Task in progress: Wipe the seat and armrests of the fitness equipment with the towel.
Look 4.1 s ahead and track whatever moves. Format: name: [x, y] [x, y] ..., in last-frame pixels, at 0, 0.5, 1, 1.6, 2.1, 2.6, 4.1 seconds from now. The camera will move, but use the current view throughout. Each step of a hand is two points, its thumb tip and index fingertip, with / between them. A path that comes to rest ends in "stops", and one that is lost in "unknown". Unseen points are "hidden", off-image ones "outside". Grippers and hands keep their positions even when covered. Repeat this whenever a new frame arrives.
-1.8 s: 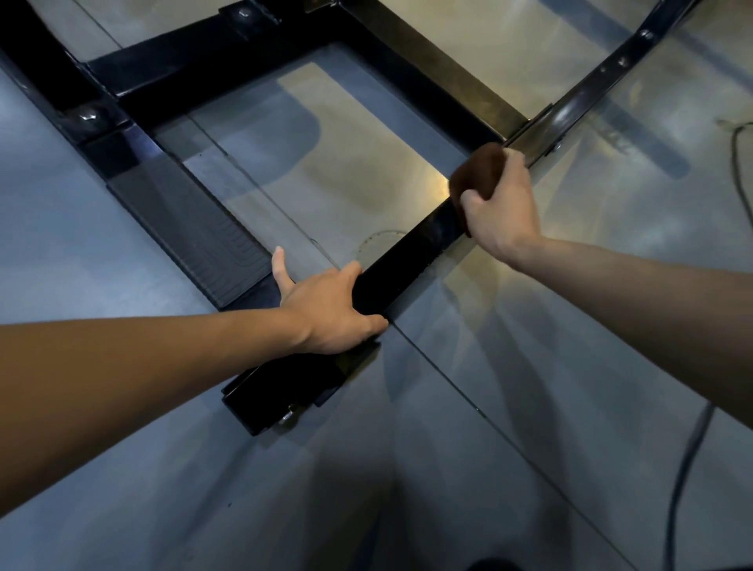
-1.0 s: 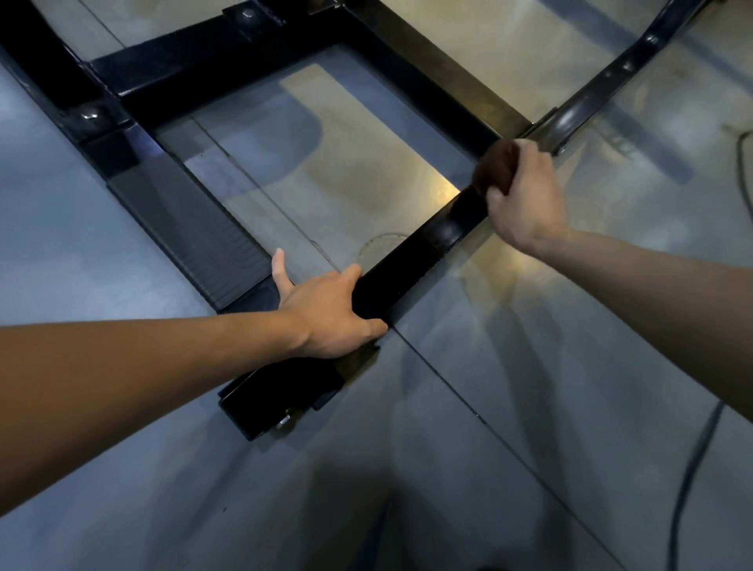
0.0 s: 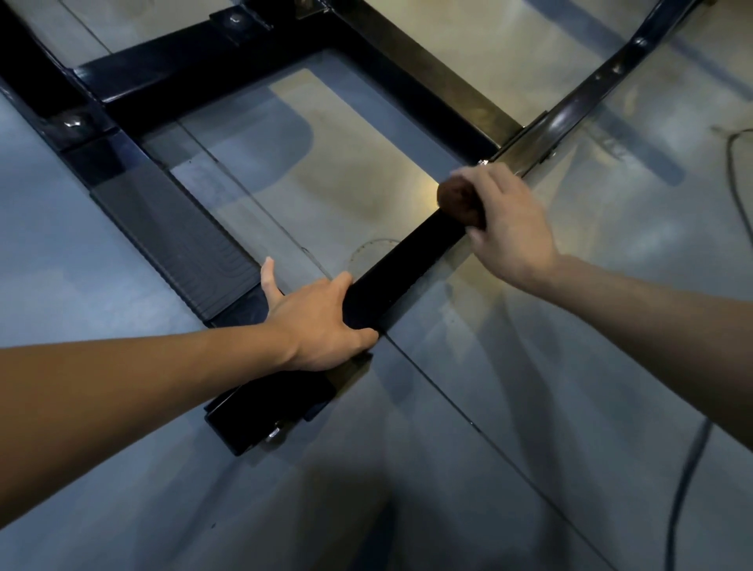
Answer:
brown towel: [460, 200] [439, 223] [391, 281] [386, 262] [366, 281] [364, 301] [297, 323]
left hand: [377, 317]/[343, 306] [378, 318]/[343, 303] [367, 306]/[341, 296] [230, 356]/[297, 289] [241, 350]/[292, 284] stops
right hand: [477, 230]/[457, 180] [456, 253]/[435, 203] [413, 310]/[379, 263] [400, 291]/[377, 245] [374, 310]/[354, 265] [377, 324]/[349, 281] [319, 347]/[284, 306]

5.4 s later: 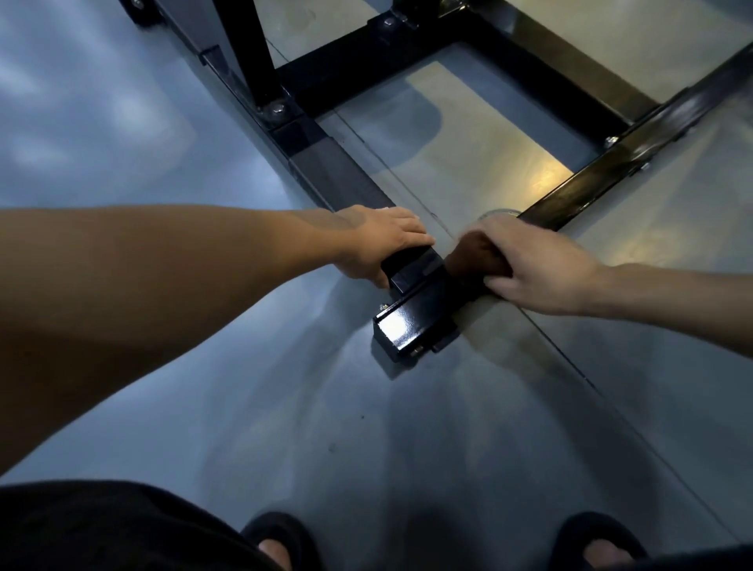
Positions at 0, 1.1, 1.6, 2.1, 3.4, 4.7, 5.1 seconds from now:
brown towel: [475, 258] [466, 275] [476, 254] [431, 285] [399, 358] [424, 282] [517, 210]
right hand: [484, 280]/[463, 241] [461, 295]/[458, 253] [465, 278]/[483, 211] [428, 309]/[413, 258] [422, 369]/[382, 335] [433, 296]/[425, 254] [519, 234]/[529, 192]

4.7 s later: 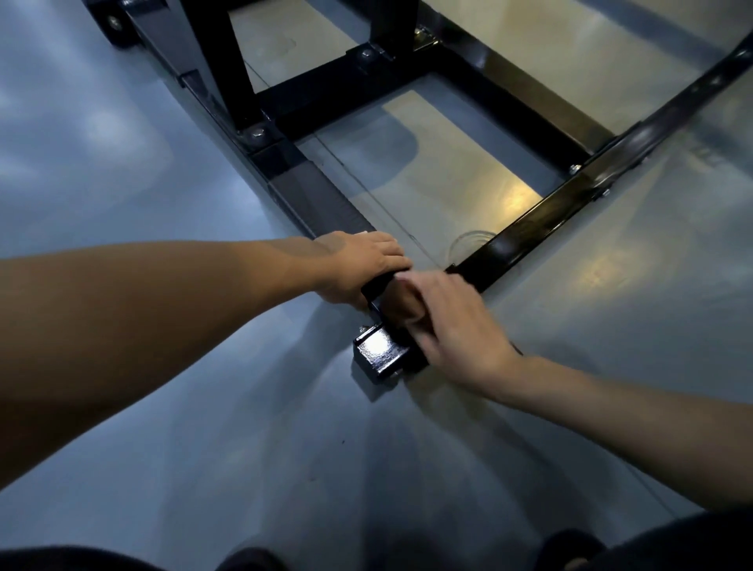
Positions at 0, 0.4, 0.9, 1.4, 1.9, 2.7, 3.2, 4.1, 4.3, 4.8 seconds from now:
brown towel: [402, 304] [490, 234] [483, 238] [490, 253] [509, 249] [532, 213] [583, 190] [583, 164] [587, 186] [602, 152]
left hand: [373, 307]/[413, 256] [372, 306]/[412, 258] [410, 293]/[395, 281] [418, 277]/[412, 273] [426, 278]/[413, 274] [516, 275]/[474, 230] [545, 242]/[507, 236] [547, 238]/[512, 235] stops
right hand: [411, 318]/[404, 277] [493, 256]/[501, 217] [487, 261]/[490, 220] [499, 275]/[501, 233] [517, 271]/[518, 229] [538, 234]/[542, 193] [587, 210]/[592, 169] [581, 180]/[591, 149] [592, 199]/[592, 166] [603, 168]/[615, 139]

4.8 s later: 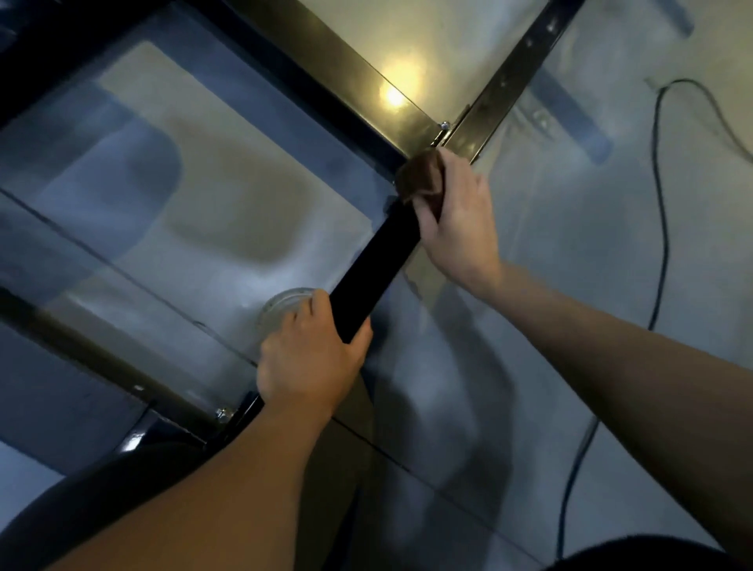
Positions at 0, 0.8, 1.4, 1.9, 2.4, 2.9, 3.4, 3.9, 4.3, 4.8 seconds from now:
brown towel: [421, 179] [429, 157] [430, 140] [398, 201] [428, 199] [454, 174] [459, 154] [465, 118] [485, 116] [462, 125]
right hand: [423, 202]/[434, 158] [428, 184]/[448, 136] [429, 170]/[452, 121] [404, 226]/[400, 175] [442, 216]/[416, 183] [457, 195]/[447, 155] [464, 175]/[459, 130] [464, 139]/[472, 105] [485, 133]/[488, 101] [468, 142]/[459, 108]

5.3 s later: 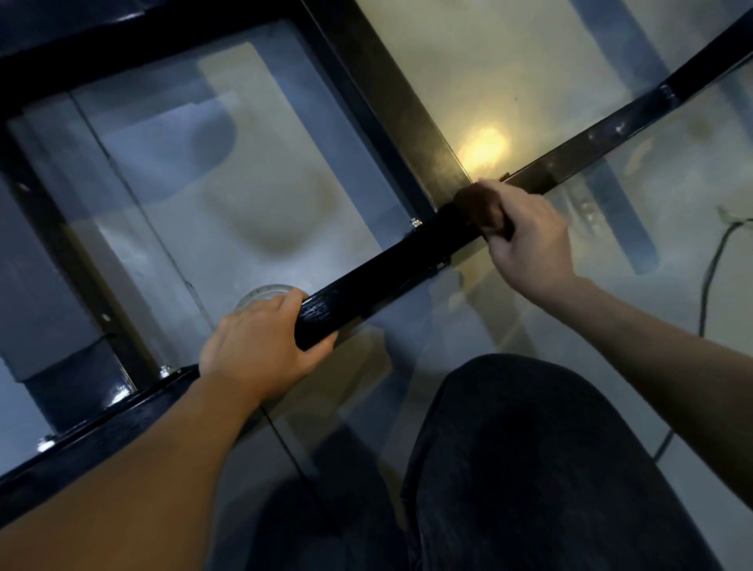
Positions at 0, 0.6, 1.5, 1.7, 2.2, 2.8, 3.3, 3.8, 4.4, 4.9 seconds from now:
brown towel: [482, 208] [483, 217] [360, 288] [389, 244] [190, 146] [190, 159] [209, 147] [186, 152] [154, 171] [227, 286]
left hand: [336, 330]/[308, 307] [336, 331]/[308, 310] [337, 366]/[295, 315] [288, 313]/[244, 248] [142, 136]/[69, 18] outside/[165, 105] [59, 125]/[88, 93] [81, 105]/[96, 88] [75, 154]/outside [185, 298]/[165, 310]
right hand: [492, 230]/[483, 186] [499, 245]/[485, 192] [363, 311]/[355, 263] [383, 224]/[364, 229] [110, 8]/[108, 140] [132, 74]/[128, 82] [248, 65]/[197, 63] [277, 38]/[257, 101] [244, 175]/[234, 107] [251, 254]/[260, 227]

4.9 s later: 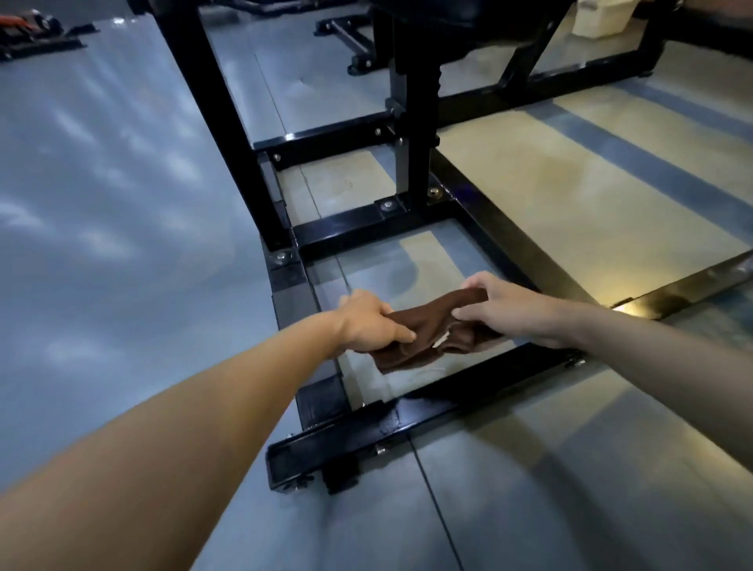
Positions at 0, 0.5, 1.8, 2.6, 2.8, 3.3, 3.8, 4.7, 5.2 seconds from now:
brown towel: [435, 330] [414, 414] [434, 398] [466, 383] [529, 346] [570, 333] [596, 316] [575, 325] [598, 316]
left hand: [415, 331]/[400, 339] [404, 408]/[394, 388] [286, 399]/[305, 383] [396, 343]/[398, 341] [426, 339]/[428, 346] [495, 308]/[485, 319] [522, 328]/[513, 358] [522, 330]/[510, 353] [515, 334]/[510, 356]
right hand: [452, 311]/[456, 300] [424, 393]/[418, 364] [386, 420]/[379, 396] [447, 394]/[452, 366] [517, 347]/[528, 319] [556, 330]/[581, 300] [592, 313]/[611, 293] [567, 322]/[579, 301] [597, 321]/[596, 297]

